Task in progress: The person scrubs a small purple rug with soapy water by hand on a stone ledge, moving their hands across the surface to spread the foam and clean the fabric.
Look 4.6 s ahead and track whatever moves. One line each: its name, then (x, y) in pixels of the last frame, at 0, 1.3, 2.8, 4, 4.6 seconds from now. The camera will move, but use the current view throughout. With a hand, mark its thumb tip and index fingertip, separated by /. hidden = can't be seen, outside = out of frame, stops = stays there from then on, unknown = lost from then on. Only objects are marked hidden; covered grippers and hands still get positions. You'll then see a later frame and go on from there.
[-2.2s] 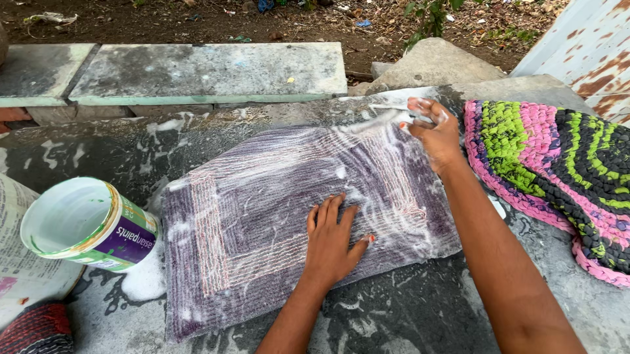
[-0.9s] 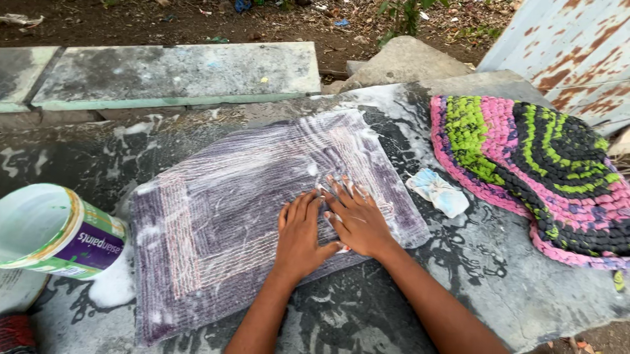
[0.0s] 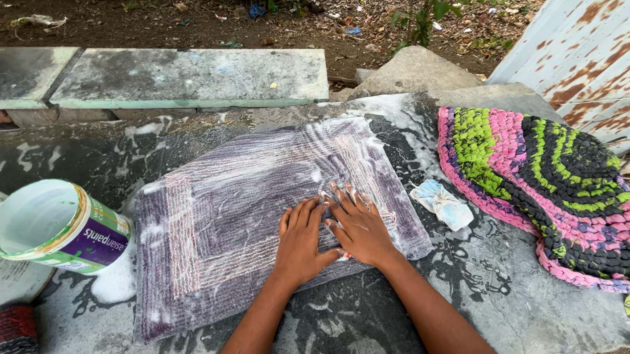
right hand: (330, 223)/(326, 196) (356, 207)/(365, 181) (344, 221)/(340, 195) (363, 206)/(364, 182) (368, 200)/(377, 177)

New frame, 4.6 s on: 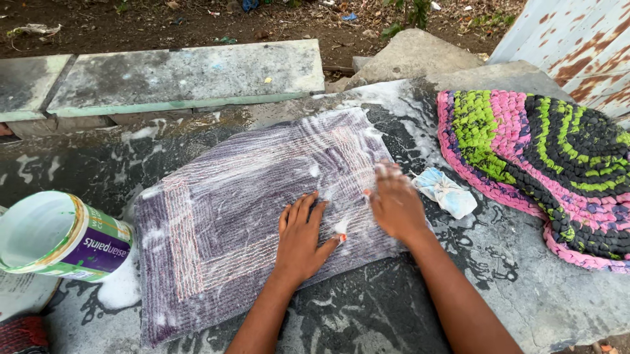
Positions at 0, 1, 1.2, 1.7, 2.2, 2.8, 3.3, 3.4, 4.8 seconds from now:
left hand: (341, 236)/(323, 202) (338, 238)/(323, 203) (338, 235)/(323, 202) (337, 235)/(323, 202) (338, 234)/(322, 201) (337, 234)/(321, 200) (339, 234)/(323, 200) (339, 234)/(323, 199) (332, 223)/(323, 199)
right hand: (371, 194)/(380, 169) (355, 205)/(357, 184) (368, 198)/(379, 172) (370, 199)/(381, 179) (367, 197)/(381, 170) (363, 204)/(377, 181) (362, 205)/(372, 183) (343, 215)/(344, 191) (371, 191)/(382, 164)

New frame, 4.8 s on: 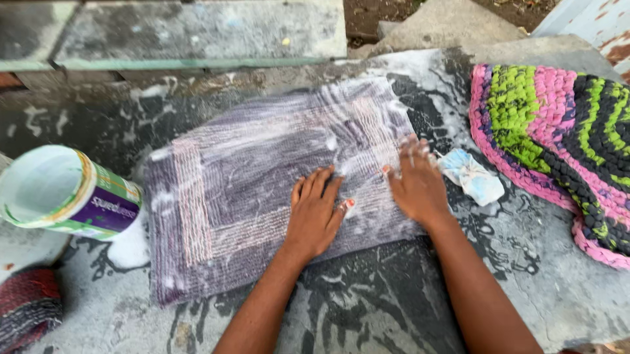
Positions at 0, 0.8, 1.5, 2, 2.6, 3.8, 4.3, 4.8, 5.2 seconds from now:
left hand: (346, 204)/(338, 178) (343, 202)/(339, 178) (337, 200)/(336, 177) (334, 203)/(335, 175) (330, 200)/(333, 174) (330, 208)/(335, 181) (332, 203)/(336, 177) stops
right hand: (389, 172)/(403, 145) (360, 199)/(372, 162) (346, 204)/(350, 173) (351, 195)/(357, 163) (342, 202)/(346, 170) (349, 192)/(360, 160) (350, 195)/(354, 163) (341, 203)/(346, 171) (349, 199)/(356, 163)

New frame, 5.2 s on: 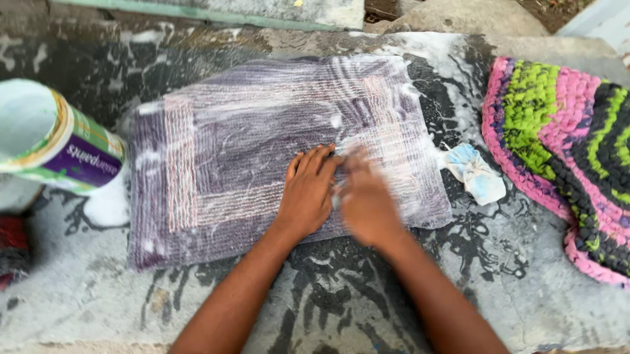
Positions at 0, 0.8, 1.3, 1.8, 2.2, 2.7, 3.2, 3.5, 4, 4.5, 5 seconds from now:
left hand: (330, 186)/(338, 158) (325, 176)/(331, 150) (324, 170)/(329, 147) (324, 167)/(326, 145) (217, 158)/(207, 134) (196, 164)/(187, 141) (192, 163)/(183, 142) (196, 162)/(186, 141) (194, 164)/(187, 145) (156, 139)/(162, 132) (135, 135)/(138, 127)
right hand: (349, 185)/(361, 148) (354, 180)/(356, 155) (338, 186)/(343, 151) (323, 204)/(327, 165) (376, 157)/(396, 130) (382, 158)/(406, 133) (254, 199)/(266, 155) (354, 160)/(379, 137) (263, 192)/(271, 158) (241, 185)/(260, 155) (316, 160)/(334, 130)

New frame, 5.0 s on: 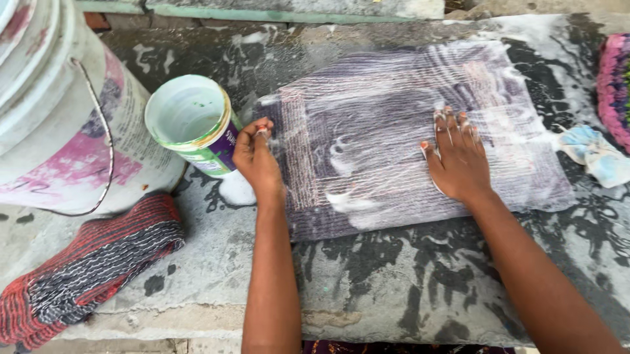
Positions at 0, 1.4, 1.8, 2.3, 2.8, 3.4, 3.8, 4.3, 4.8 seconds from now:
left hand: (261, 131)/(265, 123) (264, 131)/(262, 116) (263, 130)/(261, 113) (265, 130)/(261, 117) (266, 129)/(267, 118) (273, 131)/(275, 121) (273, 126)/(274, 115) (271, 128)/(265, 116) (270, 132)/(270, 124)
right hand: (425, 145)/(441, 114) (308, 155)/(313, 116) (295, 185)/(288, 155) (311, 233)/(298, 192) (377, 148)/(386, 112) (349, 145)/(359, 105) (334, 144)/(339, 127) (294, 190)/(289, 161) (293, 236)/(288, 204)

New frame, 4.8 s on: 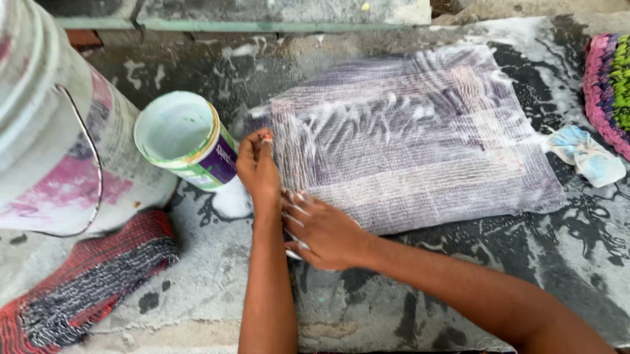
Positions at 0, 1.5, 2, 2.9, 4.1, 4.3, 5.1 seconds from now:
left hand: (265, 141)/(266, 132) (276, 140)/(277, 131) (282, 143)/(281, 132) (320, 153)/(310, 141) (410, 184)/(399, 154) (456, 186)/(447, 155) (456, 186)/(446, 153)
right hand: (292, 246)/(286, 214) (357, 147)/(352, 111) (379, 208)/(362, 179) (436, 119)/(433, 91) (481, 179)/(474, 140) (485, 118)/(486, 84) (489, 107)/(494, 74)

